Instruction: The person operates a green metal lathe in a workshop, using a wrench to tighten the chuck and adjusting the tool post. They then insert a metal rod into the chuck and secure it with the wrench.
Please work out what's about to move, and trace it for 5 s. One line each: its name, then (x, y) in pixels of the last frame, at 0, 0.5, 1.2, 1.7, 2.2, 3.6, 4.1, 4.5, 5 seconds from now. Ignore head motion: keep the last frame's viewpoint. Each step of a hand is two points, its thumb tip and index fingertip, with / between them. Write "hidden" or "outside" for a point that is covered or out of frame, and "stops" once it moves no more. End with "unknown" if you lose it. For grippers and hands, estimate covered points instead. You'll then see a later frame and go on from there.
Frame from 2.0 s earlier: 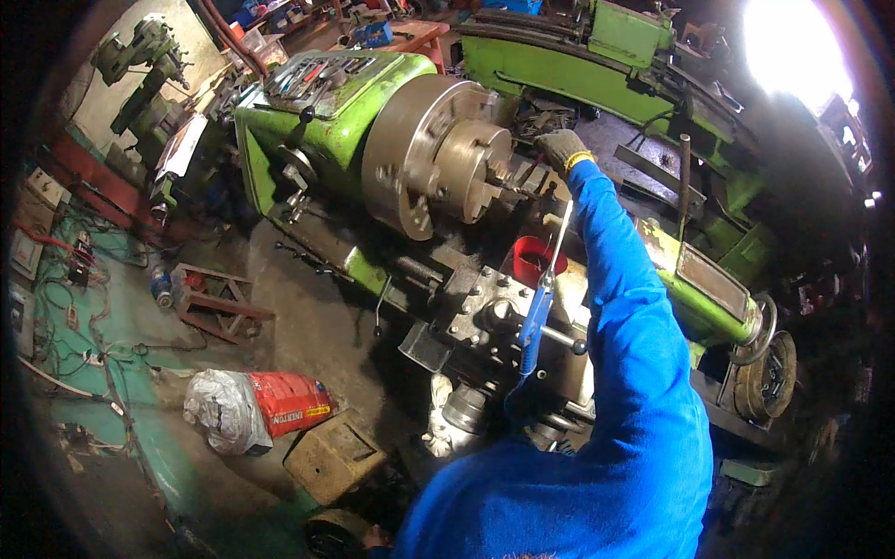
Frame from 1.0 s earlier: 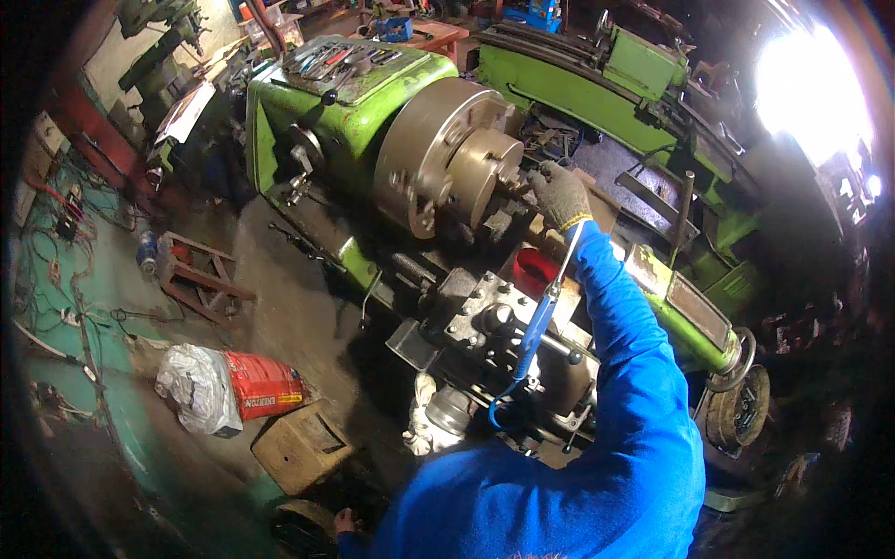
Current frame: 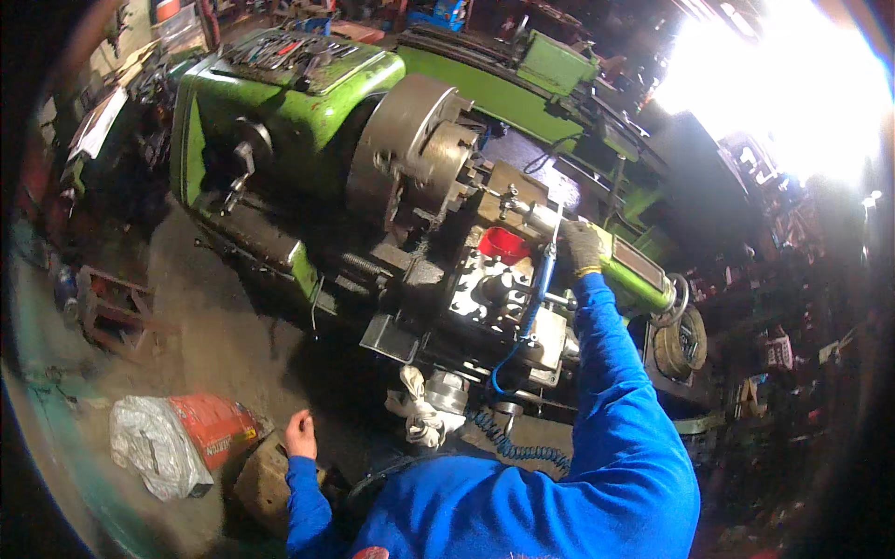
blue air blow gun: (544, 277) (544, 277) (544, 277) (544, 277) (546, 266) (548, 286) (553, 292) (558, 290) (541, 274)
left hand: (310, 420)/(306, 413) (489, 308)/(489, 283) (522, 288)/(496, 296) (517, 282)/(501, 280) (312, 330)/(303, 331) (310, 328)/(316, 343) (314, 327)/(320, 346) (316, 315)/(304, 322) (295, 169)/(281, 148)
right hand: (558, 228)/(558, 225) (630, 266)/(638, 266) (674, 294)/(678, 287) (687, 292)/(694, 289) (568, 273)/(569, 262) (579, 282)/(582, 295) (580, 289)/(587, 298) (586, 284)/(592, 296) (571, 270)/(574, 284)

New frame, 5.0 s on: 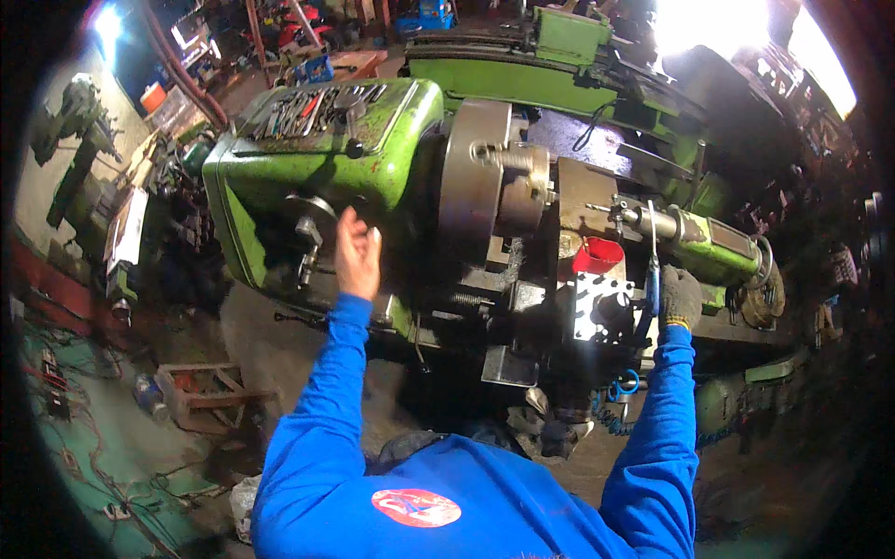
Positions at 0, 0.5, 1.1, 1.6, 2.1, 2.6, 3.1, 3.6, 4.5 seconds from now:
chuck wrench with long pipe handle: hidden hidden hidden hidden hidden (303, 321) (399, 297) (561, 260) (566, 171)
gear lever with black knob: (354, 129) (344, 120) (354, 116) (332, 130) stops
left hand: (377, 232)/(352, 212) (362, 136)/(352, 135) (367, 135)/(361, 134) (321, 171)/(314, 153) (358, 320)/(361, 321) (328, 326)/(318, 317) (352, 317)/(368, 303) (456, 221)/(475, 173) (528, 130)/(535, 124)
right hand: (671, 266)/(674, 276) (667, 264)/(666, 272) (673, 263)/(670, 265) (651, 437)/(654, 437) (619, 451)/(621, 446) (528, 371)/(535, 356) (438, 294)/(431, 259) (590, 308)/(599, 286) (607, 249)/(616, 221)

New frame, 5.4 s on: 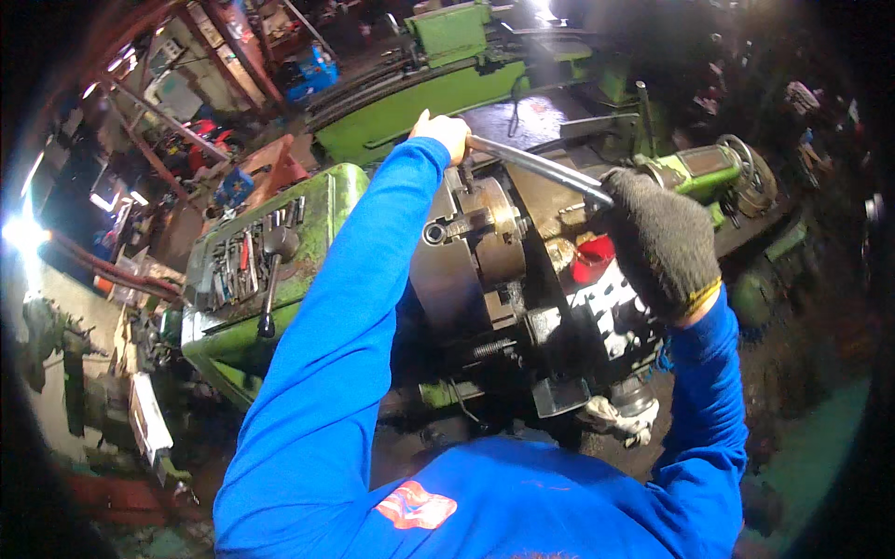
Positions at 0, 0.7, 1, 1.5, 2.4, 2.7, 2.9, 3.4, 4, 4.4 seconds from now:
chuck wrench with long pipe handle: (529, 162) (543, 167) (538, 159) (547, 153) (444, 229) (543, 179) (545, 145) (490, 127) stops
short drilled metal rod: (524, 224) (524, 224) (524, 224) (524, 224) (524, 224) hidden hidden hidden (535, 241) hidden
left hand: (460, 150)/(462, 147) (513, 164)/(497, 142) (508, 158)/(485, 139) (528, 160)/(494, 124) (412, 172)/(453, 136) (471, 176)/(448, 151) (474, 177)/(447, 152) (462, 174)/(440, 171) (466, 168)/(442, 167) (465, 166)/(445, 164)
right hand: (612, 210)/(614, 189) (633, 210)/(646, 209) (629, 201)/(639, 193) (654, 171)/(648, 138) (534, 270)/(554, 260) (544, 255)/(568, 255) (543, 250)/(559, 248) (525, 208)/(518, 211) (545, 217)/(546, 222) (536, 303)/(544, 293)

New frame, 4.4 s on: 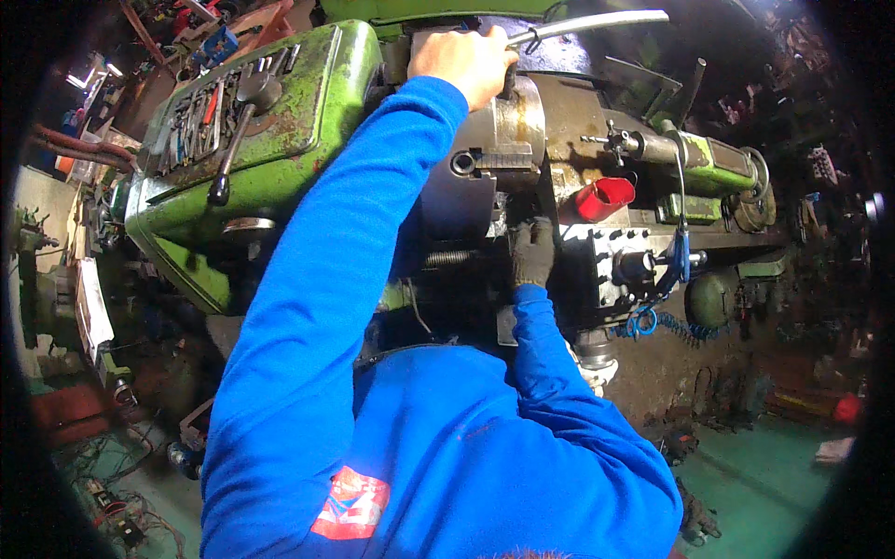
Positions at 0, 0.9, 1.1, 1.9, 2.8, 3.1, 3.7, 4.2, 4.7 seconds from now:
chuck wrench with long pipe handle: (559, 29) (561, 29) (562, 29) (562, 28) (568, 27) (535, 31) (483, 43) (486, 55) (476, 52)
short drilled metal rod: hidden hidden hidden hidden (519, 236) (533, 241) (521, 243) (511, 258) (498, 263)
left hand: (513, 54)/(487, 45) (514, 56)/(488, 48) (513, 54)/(486, 47) (510, 52)/(482, 44) (510, 51)/(483, 43) (505, 49)/(475, 38) (482, 42)/(449, 32) (479, 39)/(448, 27) (470, 35)/(438, 12)
right hand: (525, 223)/(535, 215) (534, 231)/(540, 222) (525, 239)/(529, 230) (526, 239)/(535, 222) (521, 240)/(528, 226) (521, 247)/(530, 232) (506, 255)/(513, 243) (498, 275)/(500, 252) (489, 275)/(490, 250)

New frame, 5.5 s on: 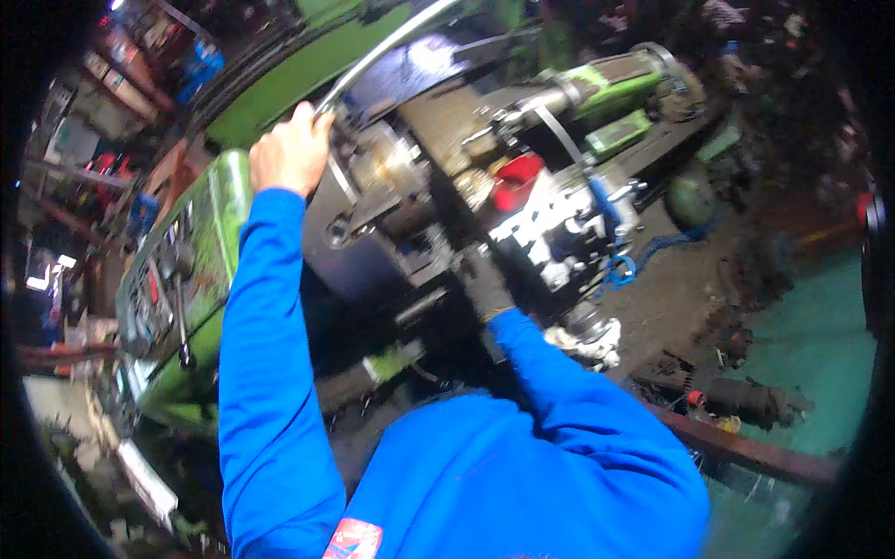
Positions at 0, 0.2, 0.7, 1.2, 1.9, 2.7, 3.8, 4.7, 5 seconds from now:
chuck wrench with long pipe handle: (361, 67) (380, 56) (396, 53) (384, 59) (393, 42) (320, 32) (326, 30) (322, 37) (319, 54)
left hand: (332, 115)/(308, 124) (331, 118)/(309, 127) (343, 115)/(322, 123) (348, 112)/(322, 122) (341, 88)/(317, 86) (303, 81)/(273, 83) (310, 88)/(274, 92) (305, 92)/(273, 92) (301, 93)/(277, 89)
right hand: (463, 267)/(469, 254) (456, 285)/(454, 264) (774, 55)/(782, 58) (568, 269)/(570, 253) (398, 292)/(401, 291) (623, 457)/(623, 455) (607, 475)/(604, 478) (642, 496)/(643, 499) (644, 487)/(648, 488)

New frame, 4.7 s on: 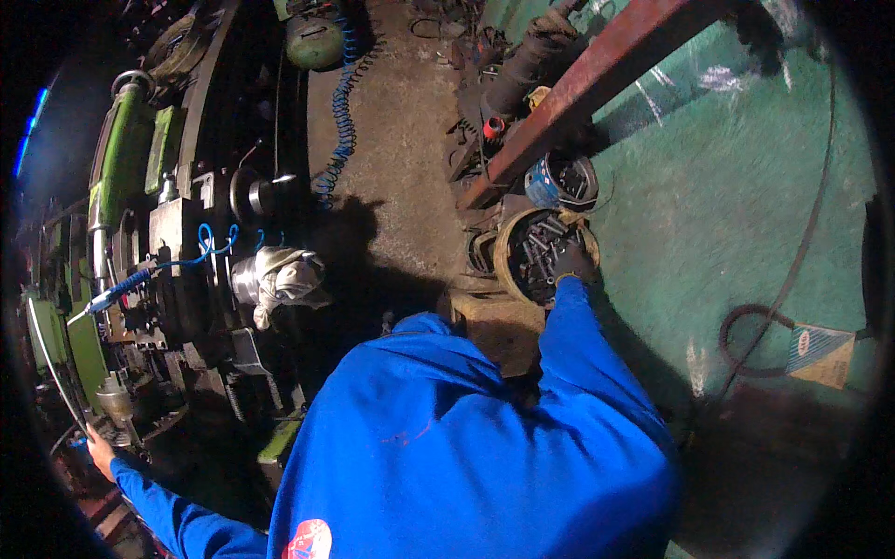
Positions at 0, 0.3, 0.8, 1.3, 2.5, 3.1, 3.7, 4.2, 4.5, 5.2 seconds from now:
chuck wrench with long pipe handle: (62, 391) (70, 397) (71, 372) (73, 374) (76, 384) (71, 371) (71, 375) (70, 368) (71, 370) (91, 379)
short dark hollow metal rod: hidden hidden hidden (197, 343) (153, 412) (140, 411) (146, 420) (156, 454) (154, 431) (136, 350)
left hand: (88, 417)/(90, 432) (88, 421)/(88, 430) (84, 401)/(86, 408) (90, 402)/(92, 405) (93, 417)/(98, 425) (92, 414)/(95, 421) (92, 411)/(95, 416) (90, 401)/(92, 405) (90, 401)/(92, 406) (105, 422)/(99, 425)
right hand: (568, 245)/(578, 243) (557, 240)/(565, 233) (296, 341)/(282, 329) (194, 356)/(192, 344) (154, 410)/(148, 403) (146, 406)/(137, 413) (160, 441)/(155, 430) (162, 465)/(163, 454) (163, 444)/(154, 432) (141, 361)/(136, 350)

